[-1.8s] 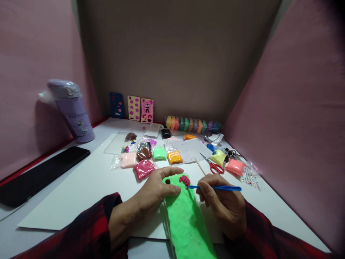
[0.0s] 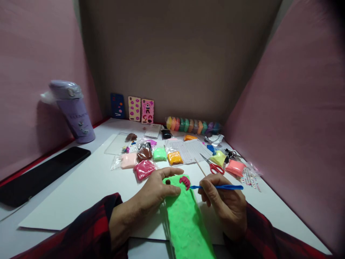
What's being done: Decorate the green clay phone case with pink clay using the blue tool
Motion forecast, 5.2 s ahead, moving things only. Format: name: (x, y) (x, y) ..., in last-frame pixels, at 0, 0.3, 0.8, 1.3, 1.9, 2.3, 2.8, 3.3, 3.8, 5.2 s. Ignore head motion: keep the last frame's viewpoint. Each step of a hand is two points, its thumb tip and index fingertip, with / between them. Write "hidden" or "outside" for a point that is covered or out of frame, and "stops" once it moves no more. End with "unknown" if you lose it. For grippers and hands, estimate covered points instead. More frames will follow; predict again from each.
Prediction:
green clay-covered phone case: (184, 218) (184, 218) (184, 217) (185, 216) (190, 212) (189, 212) (188, 214) (189, 217) (185, 224) (183, 225)
blue sculpting tool: (217, 187) (217, 187) (220, 186) (220, 191) (219, 192) (213, 188) (213, 188) (218, 183) (210, 175) (211, 178)
left hand: (183, 191)/(183, 172) (183, 191)/(183, 172) (184, 190)/(183, 171) (185, 190)/(182, 171) (186, 186)/(183, 172) (184, 180)/(182, 171) (181, 171)/(185, 171) (187, 188)/(187, 178) (188, 194)/(187, 181) (189, 195)/(189, 180)
right hand: (204, 182)/(202, 193) (204, 181)/(202, 193) (208, 183)/(204, 186) (207, 182)/(206, 196) (206, 186)/(203, 196) (202, 185)/(198, 187) (202, 185)/(197, 184) (207, 181)/(201, 177) (204, 175)/(202, 174) (206, 179)/(202, 180)

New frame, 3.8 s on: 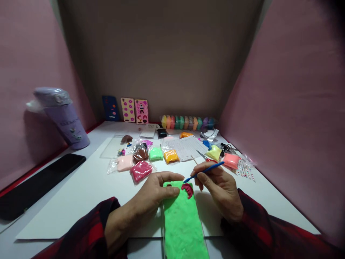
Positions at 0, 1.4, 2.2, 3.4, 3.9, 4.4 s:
blue sculpting tool: (204, 171) (204, 174) (203, 176) stops
right hand: (198, 172)/(196, 172) (199, 176)/(196, 177) (198, 178)/(195, 179) (199, 180)/(196, 182) stops

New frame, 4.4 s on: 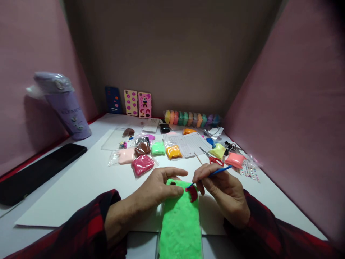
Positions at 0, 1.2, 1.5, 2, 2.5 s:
right hand: (204, 177)/(201, 179) (204, 168)/(201, 175) stops

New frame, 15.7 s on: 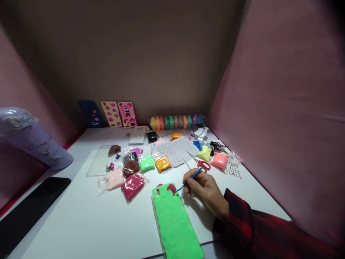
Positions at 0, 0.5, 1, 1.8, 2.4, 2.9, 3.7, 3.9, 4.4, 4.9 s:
green clay-covered phone case: (174, 222) (174, 222) (174, 222) (174, 222) (174, 222) (174, 222) (182, 230) (181, 227) (175, 221) (175, 222)
blue sculpting tool: (189, 180) (189, 181) (189, 180) (188, 184) (187, 185) (189, 184) (193, 178) (194, 178) (187, 190) (184, 193)
small pink clay lump: (160, 186) (160, 186) (160, 186) (160, 186) (154, 185) (150, 183) hidden hidden hidden hidden
right hand: (186, 178)/(185, 181) (186, 178)/(185, 181) (186, 178)/(186, 181) (185, 179)/(185, 186) (184, 180)/(184, 188) (186, 179)/(186, 186) (191, 174)/(190, 178) (191, 174)/(189, 179) (183, 191)/(181, 192) (183, 197)/(182, 197)

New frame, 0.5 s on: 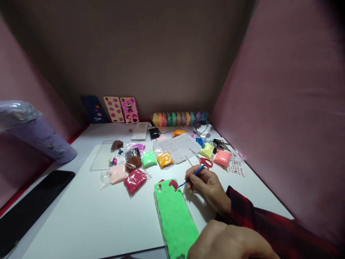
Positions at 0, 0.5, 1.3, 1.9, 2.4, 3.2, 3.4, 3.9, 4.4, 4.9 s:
green clay-covered phone case: (175, 216) (175, 216) (175, 216) (175, 216) (175, 216) (184, 223) (182, 221) (177, 215) stops
blue sculpting tool: (191, 177) (191, 176) (190, 180) (189, 181) (191, 180) (195, 174) (196, 174) (189, 185) stops
small pink clay lump: (162, 181) (162, 181) (162, 181) (156, 180) (152, 178) hidden hidden hidden hidden hidden
right hand: (188, 174)/(187, 177) (188, 173)/(188, 177) (187, 174)/(187, 181) (186, 176)/(186, 184) (188, 175)/(188, 181) (193, 170)/(192, 174) (193, 170)/(191, 175) (185, 186)/(183, 187) (185, 192)/(184, 192) (186, 187)/(188, 190)

